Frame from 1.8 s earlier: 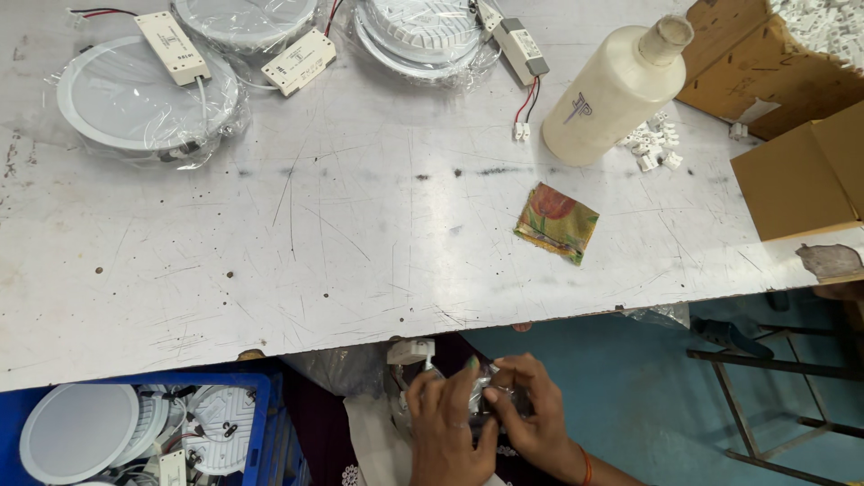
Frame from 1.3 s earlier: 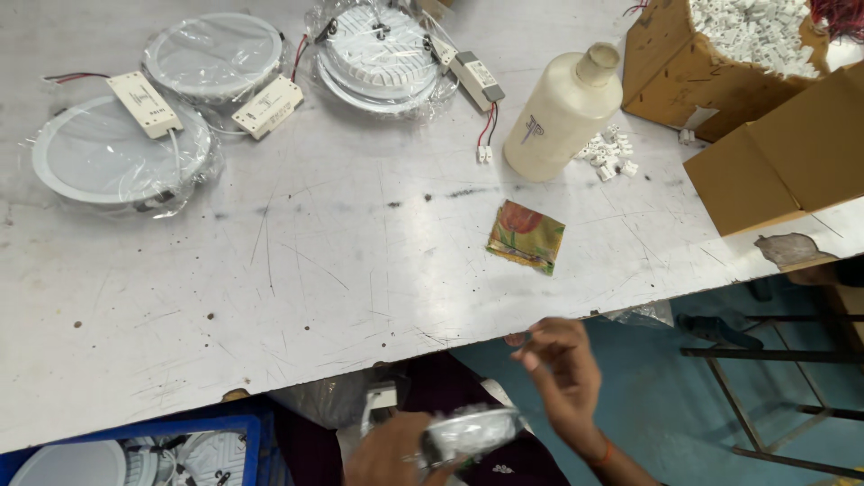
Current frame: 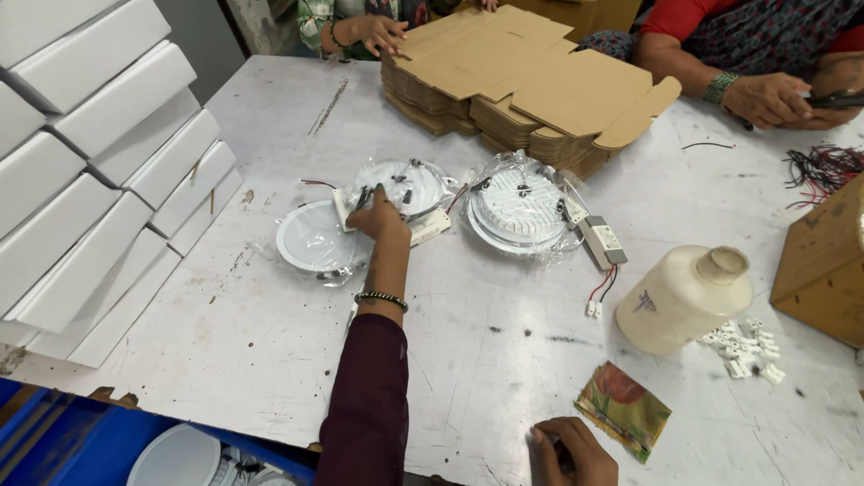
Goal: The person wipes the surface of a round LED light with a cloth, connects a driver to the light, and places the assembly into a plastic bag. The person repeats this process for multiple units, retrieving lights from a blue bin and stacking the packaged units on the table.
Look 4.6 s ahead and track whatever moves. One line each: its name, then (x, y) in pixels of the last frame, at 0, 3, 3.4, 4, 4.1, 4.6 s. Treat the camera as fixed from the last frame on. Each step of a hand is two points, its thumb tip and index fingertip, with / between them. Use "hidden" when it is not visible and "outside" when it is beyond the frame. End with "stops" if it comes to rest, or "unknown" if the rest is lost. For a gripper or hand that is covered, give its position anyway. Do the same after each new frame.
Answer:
round white LED light: hidden hidden hidden (486, 324) (490, 326) (502, 332)
right hand: (536, 430)/(541, 432) (384, 428)/(376, 387) (438, 438)/(436, 390) (549, 438)/(549, 408) (546, 450)/(543, 423) (536, 445)/(531, 426)

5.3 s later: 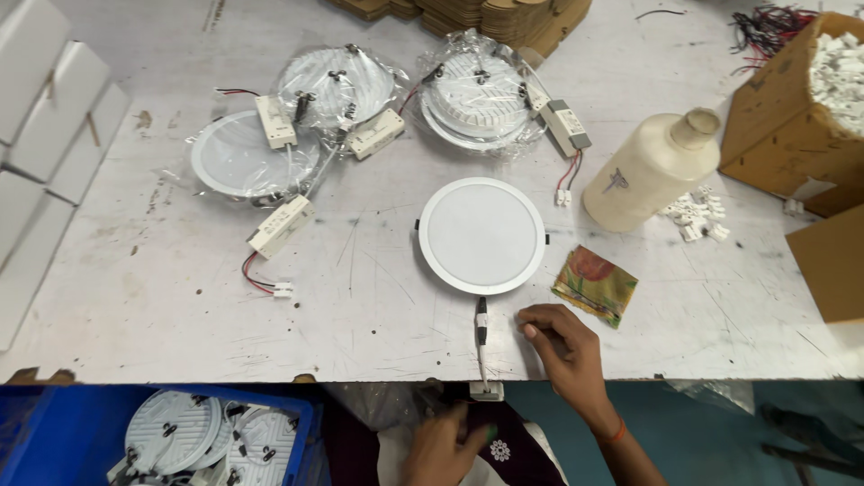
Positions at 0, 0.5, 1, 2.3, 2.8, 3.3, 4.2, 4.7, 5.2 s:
grey and white LED driver: (486, 392) (467, 407) (294, 302) stops
clear plastic bag: hidden hidden hidden (384, 404) (375, 408) (509, 409) (462, 430) (477, 443) (476, 444)
left hand: (490, 430)/(462, 408) (482, 417)/(457, 381) (295, 362)/(271, 326) (404, 447)/(402, 441) (394, 467)/(371, 425) (409, 429)/(419, 408) (439, 459)/(446, 450) (454, 400)/(457, 439) (447, 390)/(463, 427)
right hand: (528, 330)/(521, 318) (534, 285)/(554, 242) (508, 335)/(516, 307) (353, 397)/(336, 374) (427, 439)/(423, 432) (601, 333)/(576, 350) (483, 417)/(468, 389) (458, 439)/(481, 442) (458, 443)/(480, 443)

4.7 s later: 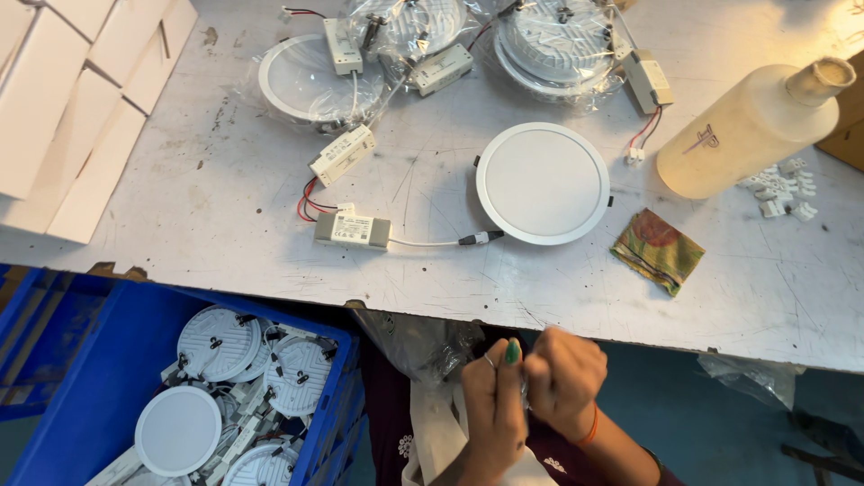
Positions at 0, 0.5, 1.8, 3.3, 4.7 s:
clear plastic bag: (524, 382) (522, 383) (557, 371) (478, 263) (395, 171)
left hand: (505, 340)/(502, 377) (497, 330)/(507, 368) (516, 337)/(521, 336) (438, 272)/(426, 277) (453, 195)/(425, 172)
right hand: (509, 375)/(527, 382) (509, 377)/(528, 382) (555, 295)/(586, 297) (560, 272)/(564, 279) (687, 205)/(784, 170)

